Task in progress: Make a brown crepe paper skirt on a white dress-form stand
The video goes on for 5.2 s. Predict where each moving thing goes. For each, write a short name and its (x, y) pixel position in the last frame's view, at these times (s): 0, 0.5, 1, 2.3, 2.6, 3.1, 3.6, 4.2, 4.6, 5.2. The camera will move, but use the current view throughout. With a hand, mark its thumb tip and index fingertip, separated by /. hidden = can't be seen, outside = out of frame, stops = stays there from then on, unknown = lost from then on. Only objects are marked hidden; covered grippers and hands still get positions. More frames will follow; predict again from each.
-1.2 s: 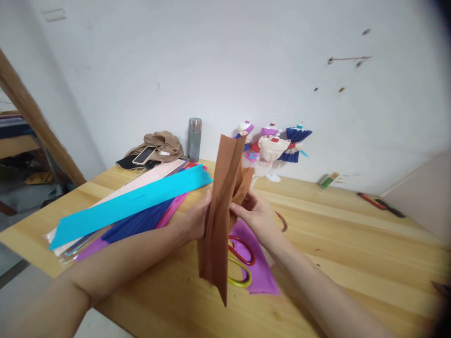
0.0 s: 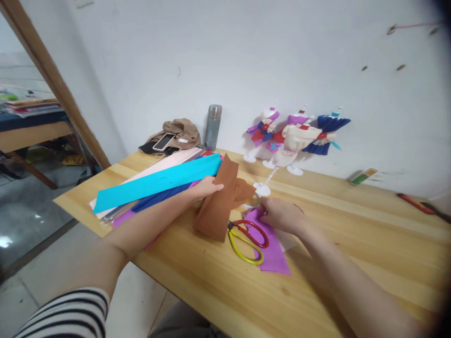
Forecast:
brown crepe paper sheet: (221, 200) (212, 196) stops
purple crepe paper scrap: (268, 243) (267, 217) (201, 178) hidden hidden hidden (199, 165) (199, 165) (199, 165) hidden
cream crepe paper scrap: (285, 240) (285, 240) hidden (269, 223) (277, 227) (243, 188) (194, 166) (178, 176) hidden hidden
turquoise crepe paper strip: (159, 181) (154, 183) (176, 162) (167, 181) (166, 180) (162, 178) (152, 174) (146, 168) (151, 182) (167, 181)
left hand: (224, 185)/(225, 188) (190, 181)/(189, 180) (183, 159)/(183, 163) (203, 180)/(200, 178) (199, 174)/(196, 174) (194, 179)/(190, 180) (187, 163)/(181, 164) (186, 158)/(182, 158) (194, 167)/(188, 169) (201, 181)/(201, 172)
right hand: (265, 218)/(264, 216) (267, 196)/(260, 194) (210, 167)/(215, 168) (271, 223)/(270, 225) (272, 227)/(283, 232) (243, 185)/(252, 194) (198, 170)/(198, 173) (182, 181)/(177, 180) unknown

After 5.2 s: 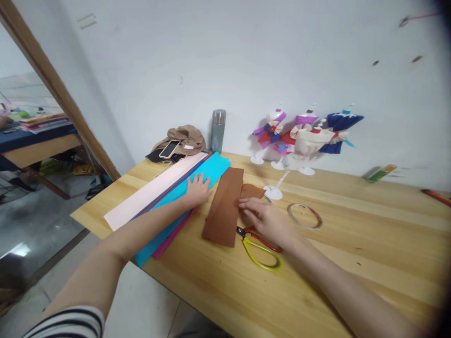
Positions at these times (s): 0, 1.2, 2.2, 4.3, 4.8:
brown crepe paper sheet: (226, 207) (230, 197) (233, 191) (240, 200) (243, 200)
left hand: (210, 188)/(209, 178) (232, 182)/(231, 178) (208, 171)/(213, 162) (237, 183)/(236, 178) (237, 179)/(241, 180)
right hand: (244, 209)/(234, 210) (266, 219)/(260, 219) (248, 202)/(247, 203) (243, 212)/(246, 214) (244, 211)/(251, 214)

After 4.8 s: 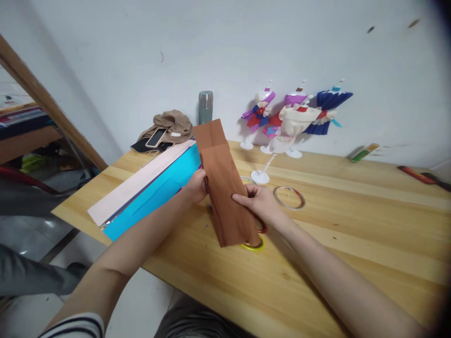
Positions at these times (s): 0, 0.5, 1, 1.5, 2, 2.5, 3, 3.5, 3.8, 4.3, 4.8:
brown crepe paper sheet: (223, 186) (226, 190) (229, 188) (230, 185) (227, 176) (224, 175) (198, 157) (195, 158) (197, 159) (198, 160) (217, 173)
scissors with red and yellow handles: (254, 240) (254, 240) (254, 240) (254, 240) (254, 240) (254, 240) (254, 240) (241, 223) (231, 223) (266, 175) (268, 180)
left hand: (221, 165)/(226, 166) (214, 159)/(230, 164) (228, 177)/(230, 172) (232, 181)/(234, 178) (226, 171)/(229, 168) (229, 178)/(225, 170) (206, 160)/(200, 155) (204, 161)/(197, 158) (204, 162)/(197, 157) (209, 163)/(203, 157) (219, 176)/(217, 165)

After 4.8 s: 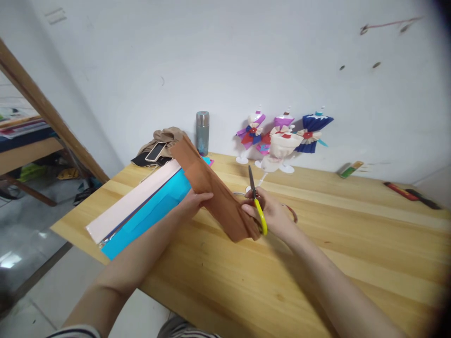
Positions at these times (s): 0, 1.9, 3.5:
brown crepe paper sheet: (214, 192) (202, 199) (225, 226)
scissors with red and yellow handles: (257, 205) hidden (265, 243)
left hand: (216, 194)/(214, 182) (198, 177)/(200, 173) (212, 182)/(224, 184)

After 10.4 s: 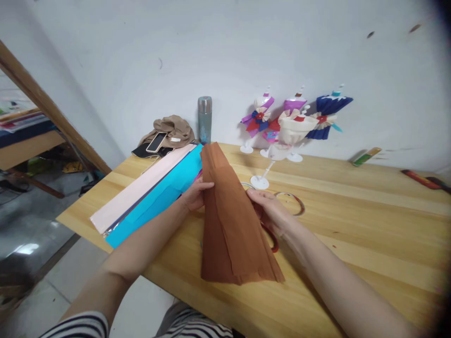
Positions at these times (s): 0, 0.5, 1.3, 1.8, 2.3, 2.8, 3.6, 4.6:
brown crepe paper sheet: (231, 218) (231, 219) (229, 224) (240, 228) (236, 228) (240, 229) (234, 222) (213, 199)
left hand: (218, 184)/(224, 175) (218, 182)/(226, 178) (224, 188)/(225, 178) (226, 189)/(229, 181) (227, 192)/(228, 181) (231, 194)/(232, 184) (228, 192)/(228, 184) (207, 171)/(207, 166)
right hand: (242, 189)/(240, 202) (240, 196)/(245, 204) (239, 194)/(239, 200) (245, 195)/(250, 204) (241, 193)/(246, 205) (244, 191)/(254, 203) (243, 190)/(247, 202) (229, 207)/(236, 215)

